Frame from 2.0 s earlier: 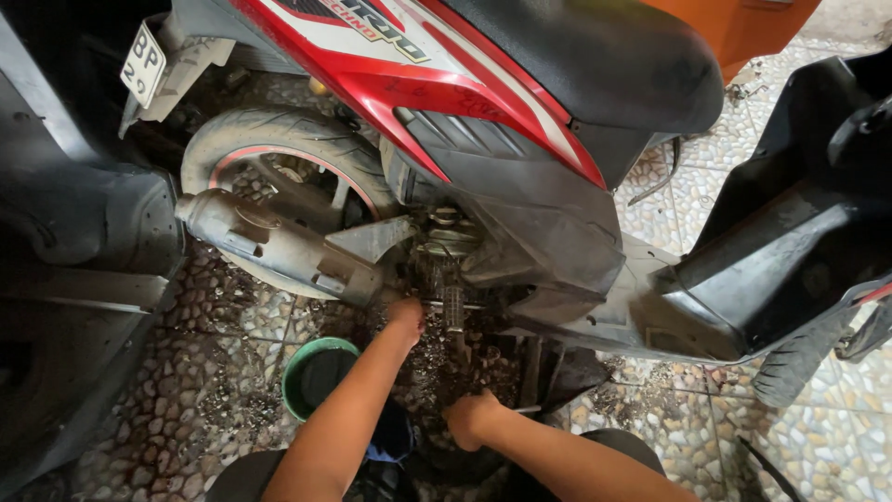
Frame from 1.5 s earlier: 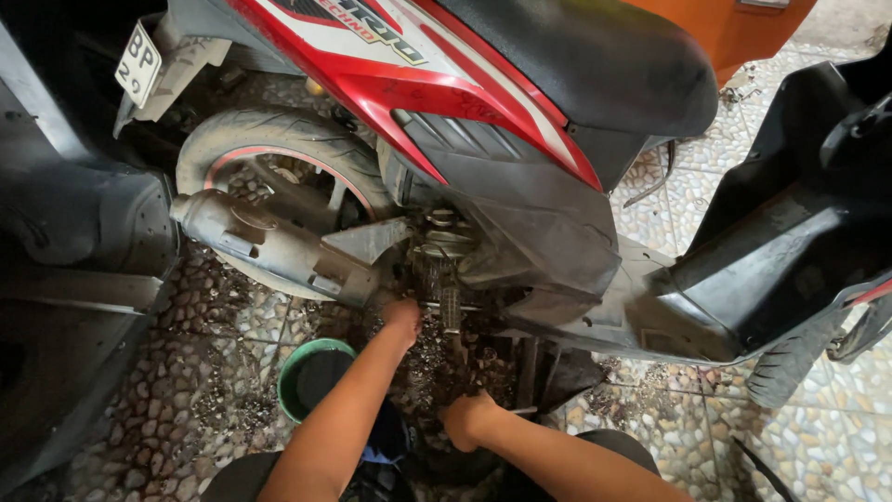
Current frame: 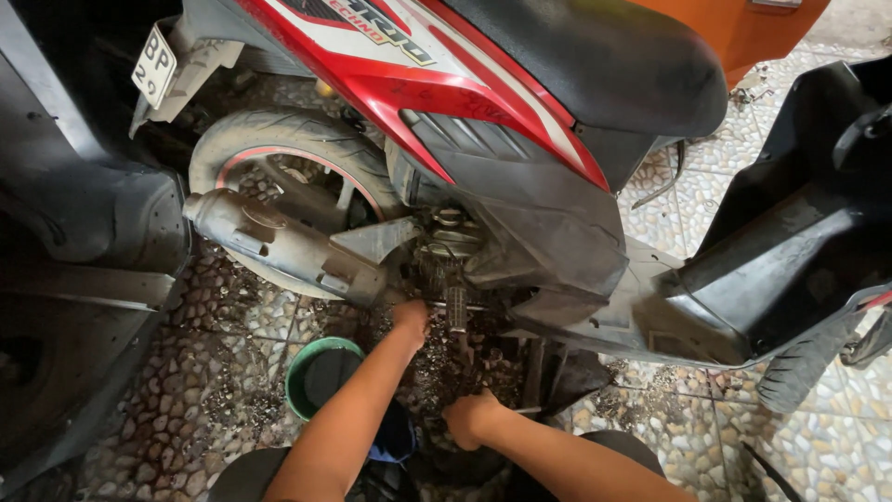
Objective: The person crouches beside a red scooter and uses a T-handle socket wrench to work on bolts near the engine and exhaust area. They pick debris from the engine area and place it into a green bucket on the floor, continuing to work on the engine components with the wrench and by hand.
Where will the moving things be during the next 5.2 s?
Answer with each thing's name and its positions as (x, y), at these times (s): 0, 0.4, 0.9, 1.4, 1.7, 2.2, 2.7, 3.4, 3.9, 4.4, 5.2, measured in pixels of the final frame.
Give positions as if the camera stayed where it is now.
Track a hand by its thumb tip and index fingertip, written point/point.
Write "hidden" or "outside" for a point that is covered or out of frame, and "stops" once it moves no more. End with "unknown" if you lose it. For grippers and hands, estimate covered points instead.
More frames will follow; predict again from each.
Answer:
metal T-handle socket wrench: (519, 410) (518, 408) (516, 404) (517, 401) (515, 401) (513, 398) (513, 397) (509, 394) (507, 392) (478, 368) (425, 450)
left hand: (423, 304)/(424, 305) (419, 303)/(421, 304) (420, 302)/(419, 303) (422, 298)/(412, 304) (421, 299)/(416, 302) (419, 294)/(425, 300) (426, 297)/(424, 292) (432, 298)/(431, 293) (428, 296)/(422, 289) (416, 316)/(413, 311) (428, 358)/(442, 371)
right hand: (477, 438)/(453, 422) (473, 438)/(453, 419) (467, 435)/(454, 419) (464, 431)/(455, 416) (468, 428)/(456, 415) (469, 425)/(450, 407) (471, 423)/(450, 402) (466, 421)/(443, 401) (461, 417)/(445, 402) (459, 407)/(455, 398) (437, 490)/(431, 473)

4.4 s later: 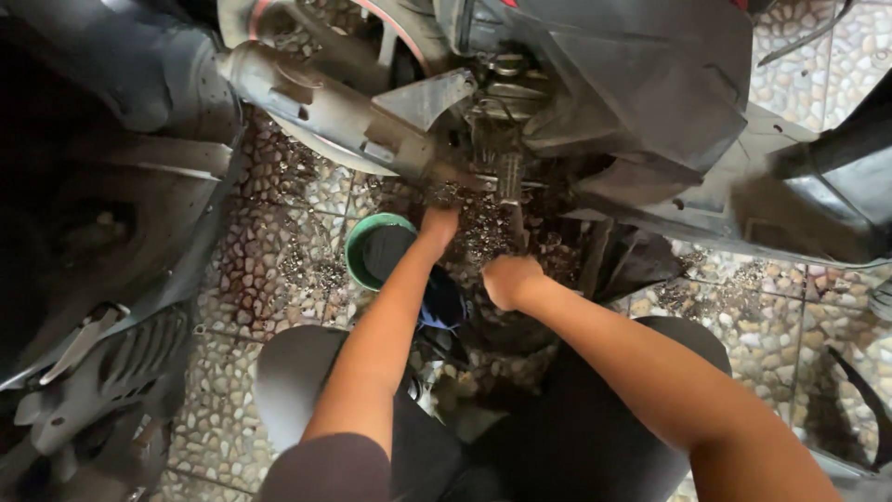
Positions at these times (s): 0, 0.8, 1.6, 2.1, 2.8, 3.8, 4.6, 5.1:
metal T-handle socket wrench: (521, 251) (462, 320) (476, 329) (482, 303) (484, 269) (467, 253) (468, 272) (461, 269)
left hand: (460, 200)/(457, 196) (470, 241)/(484, 255) (486, 257)/(493, 258) (482, 252)/(489, 246) (477, 237)/(485, 222) (397, 267)/(411, 294) (504, 354)/(492, 324) (475, 322)/(451, 280)
right hand: (499, 287)/(495, 279) (472, 356)/(467, 341) (509, 351)/(503, 340) (511, 343)/(490, 342) (496, 314)/(465, 313) (480, 211)/(461, 214) (476, 208)/(463, 203) (477, 207)/(468, 204)

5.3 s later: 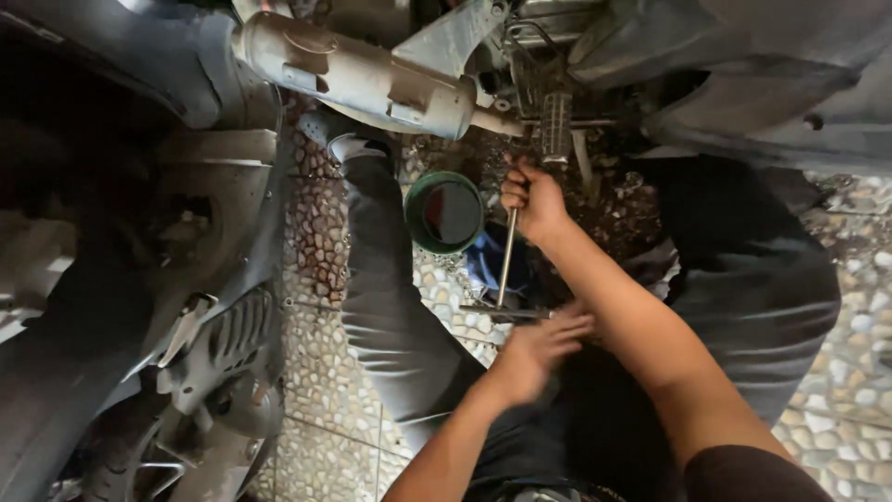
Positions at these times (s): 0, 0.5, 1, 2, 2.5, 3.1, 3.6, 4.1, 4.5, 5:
metal T-handle socket wrench: (509, 245) (506, 244) (508, 244) (510, 257) (504, 258) (495, 257) (499, 264) (493, 248) (491, 252) (502, 257)
left hand: (580, 354)/(570, 304) (481, 298)/(456, 263) (559, 362)/(572, 322) (589, 339)/(592, 312) (478, 285)/(484, 276) (453, 260)/(446, 235) (569, 337)/(573, 351) (409, 239)/(419, 241) (441, 273)/(457, 277) (405, 252)/(426, 268)
right hand: (522, 160)/(509, 159) (513, 158)/(504, 157) (517, 158)/(513, 164) (515, 165)/(511, 170) (521, 164)/(516, 169) (511, 160)/(508, 169) (510, 162)/(498, 162) (522, 164)/(507, 164) (529, 163)/(528, 166) (534, 158)/(527, 174)

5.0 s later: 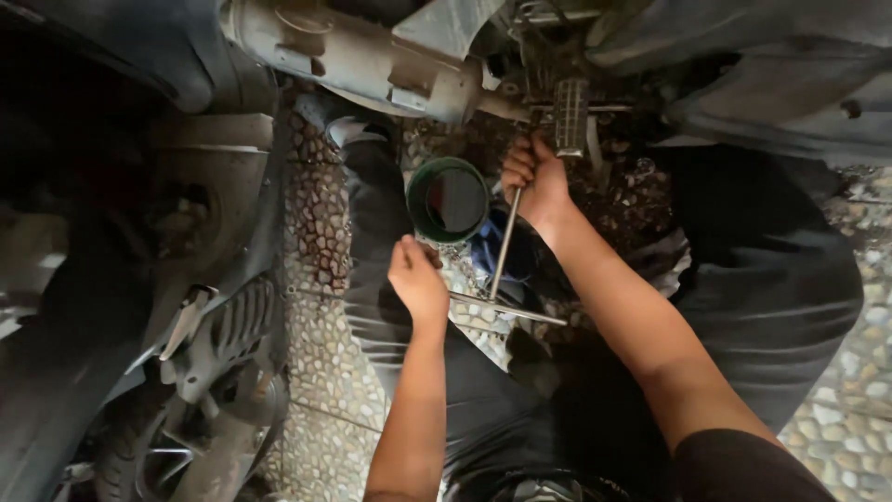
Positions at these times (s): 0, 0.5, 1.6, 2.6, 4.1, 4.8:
left hand: (406, 239)/(429, 254) (577, 294)/(565, 300) (432, 202)/(435, 204) (556, 284)/(565, 271) (485, 248)/(505, 265) (543, 269)/(542, 274)
right hand: (536, 130)/(529, 148) (518, 128)/(518, 143) (521, 125)/(527, 145) (513, 125)/(517, 141) (522, 120)/(505, 114) (519, 116)/(507, 114)

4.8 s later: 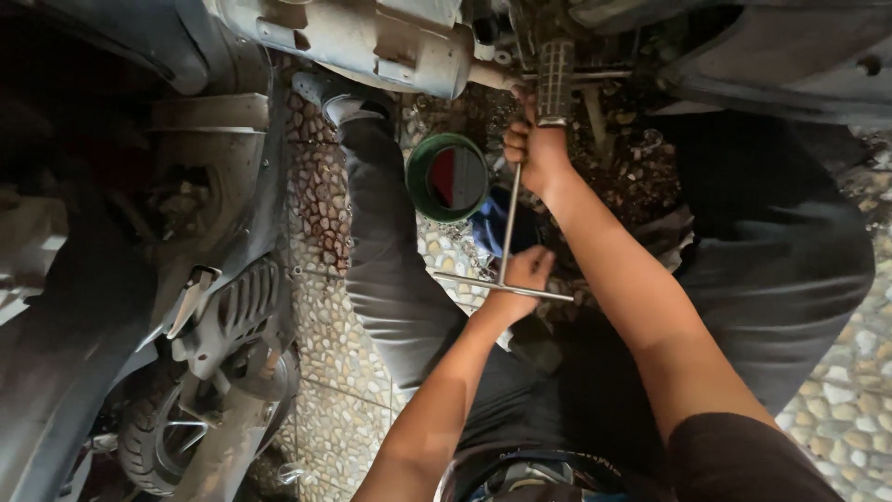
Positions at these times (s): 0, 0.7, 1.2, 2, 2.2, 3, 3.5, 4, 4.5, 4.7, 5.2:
metal T-handle socket wrench: (510, 218) (499, 214) (508, 200) (507, 218) (504, 219) (450, 214) (463, 268) (492, 239) (468, 215) stops
left hand: (550, 255)/(548, 261) (446, 202)/(447, 204) (535, 281)/(536, 273) (581, 256)/(578, 261) (573, 223)/(588, 248) (502, 250)/(496, 262) (519, 274)/(515, 282) (527, 278)/(527, 280) (502, 215)/(506, 220) (473, 141)/(478, 139) (469, 63)/(471, 42)
right hand: (529, 97)/(516, 94) (516, 101)/(517, 110) (516, 102)/(521, 113) (517, 97)/(517, 105) (518, 92)/(520, 101) (537, 75)/(515, 79) (529, 76)/(529, 75) (531, 55)/(523, 57) (532, 69)/(530, 73) (620, 141)/(618, 143) (591, 197)/(597, 173)

